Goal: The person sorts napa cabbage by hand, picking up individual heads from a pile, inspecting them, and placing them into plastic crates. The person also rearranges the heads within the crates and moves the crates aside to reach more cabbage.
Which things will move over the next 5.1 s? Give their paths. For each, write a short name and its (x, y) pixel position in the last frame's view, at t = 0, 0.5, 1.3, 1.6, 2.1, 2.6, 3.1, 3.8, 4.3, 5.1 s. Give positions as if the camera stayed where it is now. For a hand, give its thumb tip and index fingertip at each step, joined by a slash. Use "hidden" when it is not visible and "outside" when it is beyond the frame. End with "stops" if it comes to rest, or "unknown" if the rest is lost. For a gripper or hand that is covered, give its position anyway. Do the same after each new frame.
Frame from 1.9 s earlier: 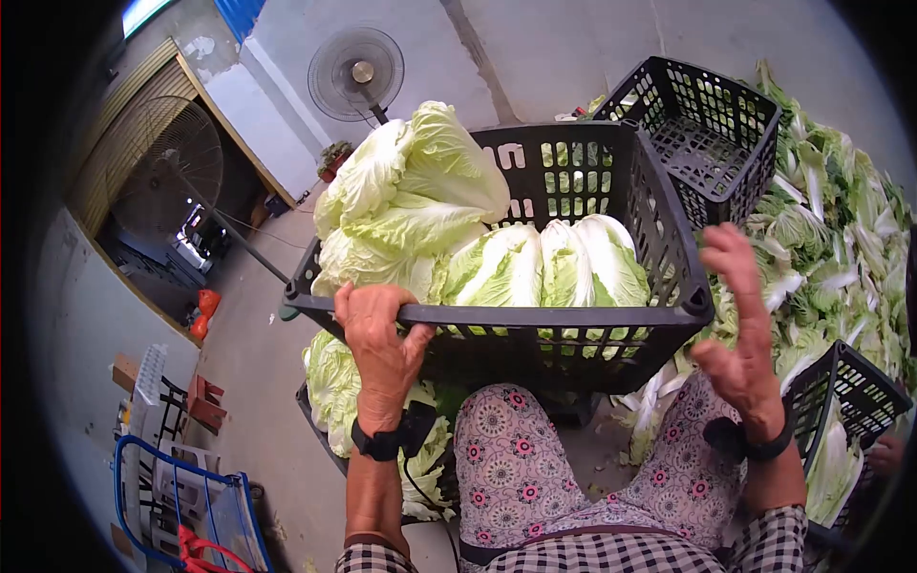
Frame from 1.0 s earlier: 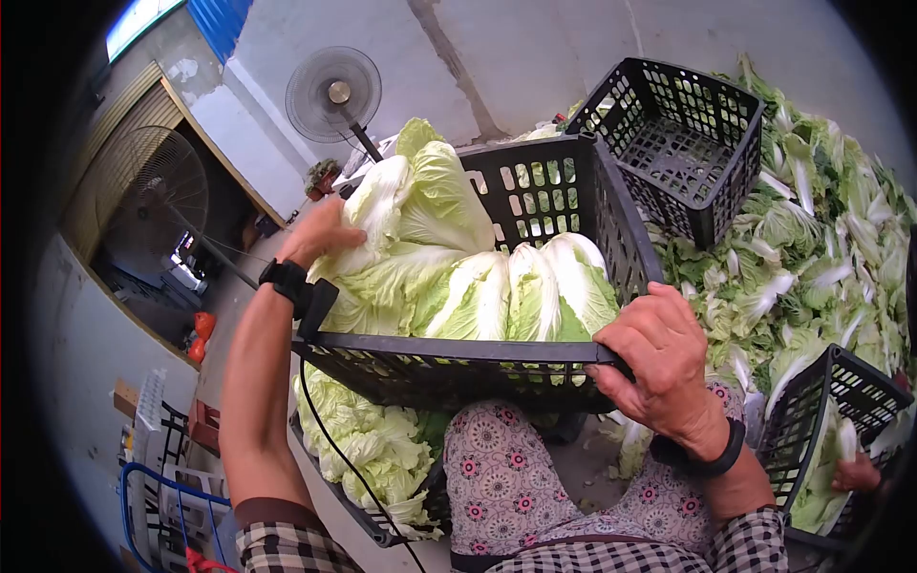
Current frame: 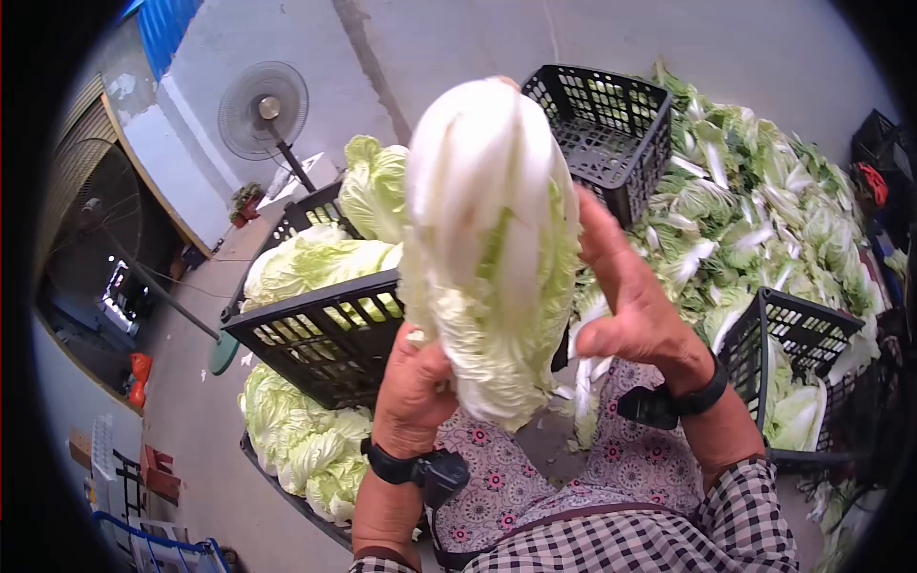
black plastic crate: (375, 301) (375, 301) (375, 301) (479, 289) (477, 287) (410, 282) (422, 286) (359, 277) stops
pale napa cabbage: (487, 251) (655, 301) (776, 273) (824, 310) (781, 373) hidden hidden hidden hidden hidden
leafy light green napa cabbage: (375, 186) (375, 186) (375, 186) (375, 186) (375, 186) (375, 186) (375, 186) (375, 186) (466, 201) (469, 191)
left hand: (451, 342)/(459, 289) (586, 421)/(546, 307) (529, 364)/(501, 314) (409, 285)/(386, 257) (420, 284)/(391, 259) (442, 314)/(419, 293) (452, 339)/(431, 318) (456, 354)/(432, 319) stops
right hand: (580, 361)/(566, 181) (632, 394)/(643, 254) (790, 303)/(787, 262) (826, 307)/(826, 302) (780, 363)/(793, 358) (789, 277)/(789, 264) (714, 145)/(708, 118) (446, 182)/(392, 156) (483, 194)/(452, 172) (477, 158)/(468, 154)

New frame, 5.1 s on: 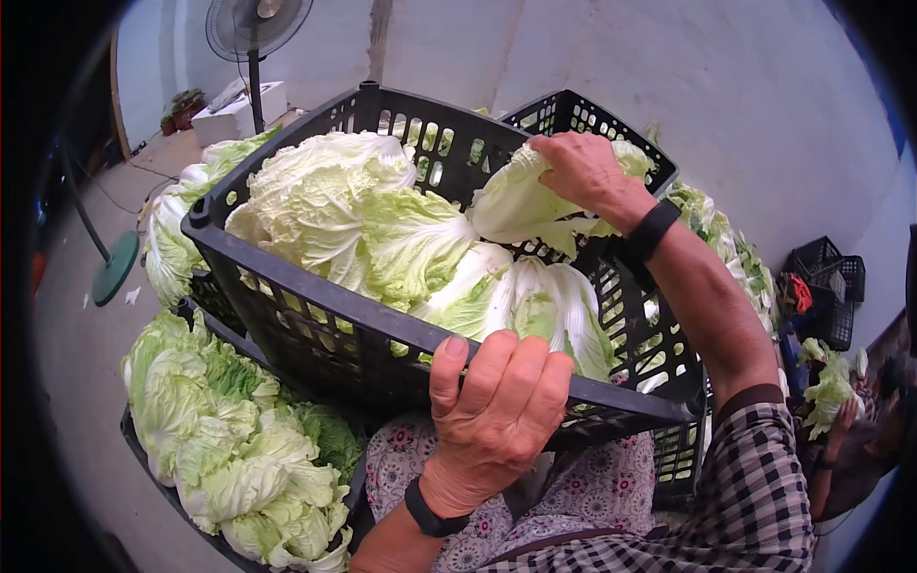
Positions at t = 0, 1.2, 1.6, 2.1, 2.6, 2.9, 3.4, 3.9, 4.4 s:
black plastic crate: (447, 279) (617, 333) (611, 336) (608, 318) (579, 299) (605, 297) (635, 276) (642, 274) (648, 278)
leafy light green napa cabbage: (542, 198) (828, 370) (777, 423) (723, 451) hidden hidden hidden hidden hidden
left hand: (552, 398)/(559, 357) (578, 391)/(558, 353) (571, 387)/(557, 350) (598, 399)/(554, 352) (557, 398)/(556, 345) (432, 223)/(417, 119) (310, 197)/(278, 117) (371, 208)/(321, 157) (361, 194)/(317, 162)
right hand: (553, 165)/(541, 154) (839, 371)/(848, 369) (787, 420)/(796, 421) (746, 339)/(746, 324) (662, 327)/(655, 296) (672, 321)/(660, 302) (686, 319)/(673, 303) stops

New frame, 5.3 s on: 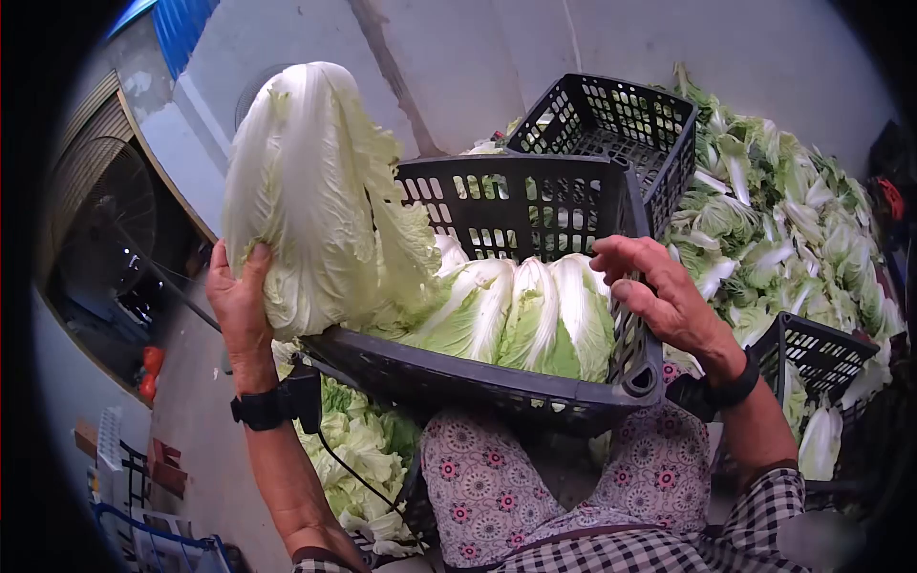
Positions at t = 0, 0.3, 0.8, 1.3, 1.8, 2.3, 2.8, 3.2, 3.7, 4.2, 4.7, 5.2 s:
black plastic crate: (494, 294) (548, 326) stops
large loose-leaved napa cabbage: (315, 201) (322, 175) (642, 111) (676, 195) (683, 204) (663, 194) (651, 197) (770, 205) (849, 291) (842, 327) (839, 369) (822, 414)
left hand: (261, 245)/(250, 224) (256, 271)/(238, 236) (538, 120)/(498, 80) (615, 175)/(592, 139) (616, 182)/(597, 145) (603, 174)/(580, 140) (593, 181)/(568, 144) (701, 217)/(663, 133) (815, 286)/(749, 179) (473, 284)/(466, 256) (488, 306)/(483, 281) (491, 317)/(487, 289)
right hand: (616, 291)/(603, 246) (647, 233)/(630, 166) (807, 84)/(758, 75) (747, 175)/(743, 168) (748, 193)/(744, 185) (734, 221)/(733, 213) (771, 216)/(745, 196) (774, 225)/(735, 177) (854, 256)/(811, 207) (880, 329)/(868, 295) (873, 373)/(871, 354) (850, 394)/(844, 395)

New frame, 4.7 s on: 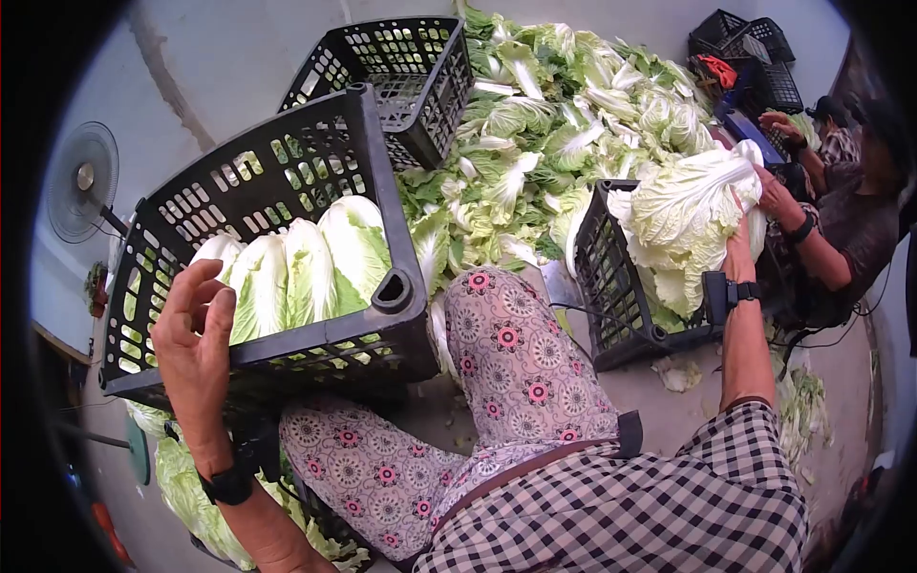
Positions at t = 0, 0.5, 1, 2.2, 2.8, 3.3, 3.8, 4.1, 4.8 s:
black plastic crate: (272, 258) (272, 258) (272, 258) (225, 291) (208, 292) (217, 294) (240, 283) (261, 275) (277, 261)
large loose-leaved napa cabbage: (692, 215) (692, 265) (681, 284) (679, 292) (679, 292) (679, 292) (679, 292) (679, 292) hidden
small green napa cabbage: (308, 272) (308, 272) (308, 272) (308, 272) (308, 280) (243, 260) (323, 32) (700, 114) (689, 269)
left hand: (221, 290)/(213, 267) (227, 300)/(217, 273) (221, 297)/(210, 278) (173, 347)/(189, 364) (174, 354)/(192, 367) (178, 351)/(191, 363) (169, 352)/(187, 365) (169, 357)/(189, 365) (176, 352)/(190, 359)
right hand: (738, 210)/(728, 194) (718, 238)/(710, 241) (692, 278)/(702, 276) (273, 176)/(283, 154) (298, 244)/(313, 223) (247, 202)/(252, 173) outside (743, 40)/(717, 29) (695, 202)/(695, 206)

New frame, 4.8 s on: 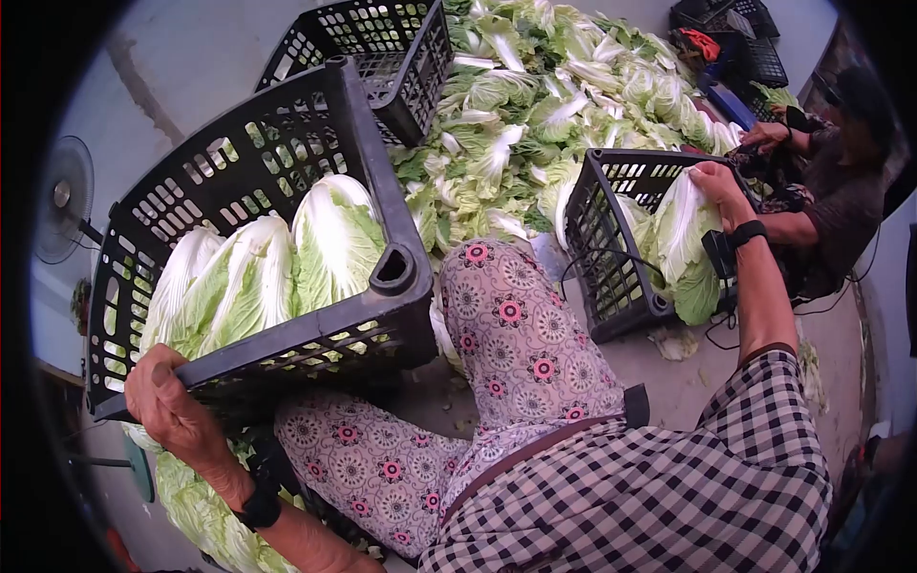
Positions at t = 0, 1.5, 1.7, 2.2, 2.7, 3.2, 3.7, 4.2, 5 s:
black plastic crate: (258, 251) (232, 229) (238, 228) (242, 232) (221, 279) (221, 279) (214, 286) (226, 280) (217, 279)
small green napa cabbage: (685, 236) (662, 243) (662, 243) (662, 243) (662, 243) (662, 243) (662, 243) (662, 243) hidden
green and white napa cabbage: (244, 284) (244, 284) (244, 284) (244, 285) (193, 141) (215, 52) (597, 44) (705, 194) (660, 248)
left hand: (156, 363)/(173, 368) (238, 204)/(231, 184) (255, 246)/(239, 218) (250, 223)/(234, 203) (140, 134)/(121, 98) unknown
right hand: (688, 170)/(688, 174) (391, 242)/(376, 246) (395, 243)/(372, 248) (414, 223)/(370, 249) (377, 167)/(378, 67) (271, 180)/(269, 89) (640, 69)/(622, 53) (715, 195)/(719, 180) (666, 174)/(662, 162)

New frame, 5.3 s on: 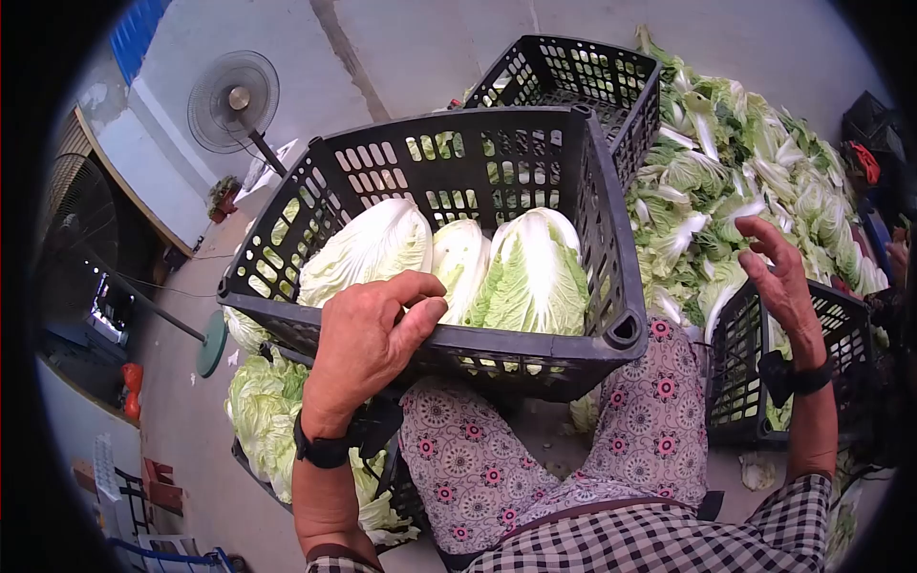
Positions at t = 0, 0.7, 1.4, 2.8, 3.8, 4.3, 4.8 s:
black plastic crate: (444, 258) (442, 251) (474, 220) (405, 308) stops
broad white napa cabbage: (365, 252) (365, 252) (365, 252) (189, 231) (563, 147) (700, 232) (770, 218)
left hand: (441, 304)/(434, 297) (443, 303)/(439, 286) (382, 171)/(363, 172) (305, 142)/(260, 88) (513, 167)/(492, 118) (657, 226)/(581, 150) (509, 288)/(485, 218)
right hand: (742, 254)/(741, 221) (591, 290)/(567, 281) (595, 297)/(584, 285) (636, 263)/(635, 106) (715, 351)/(635, 95) (720, 304)/(664, 180) (817, 244)/(793, 186)

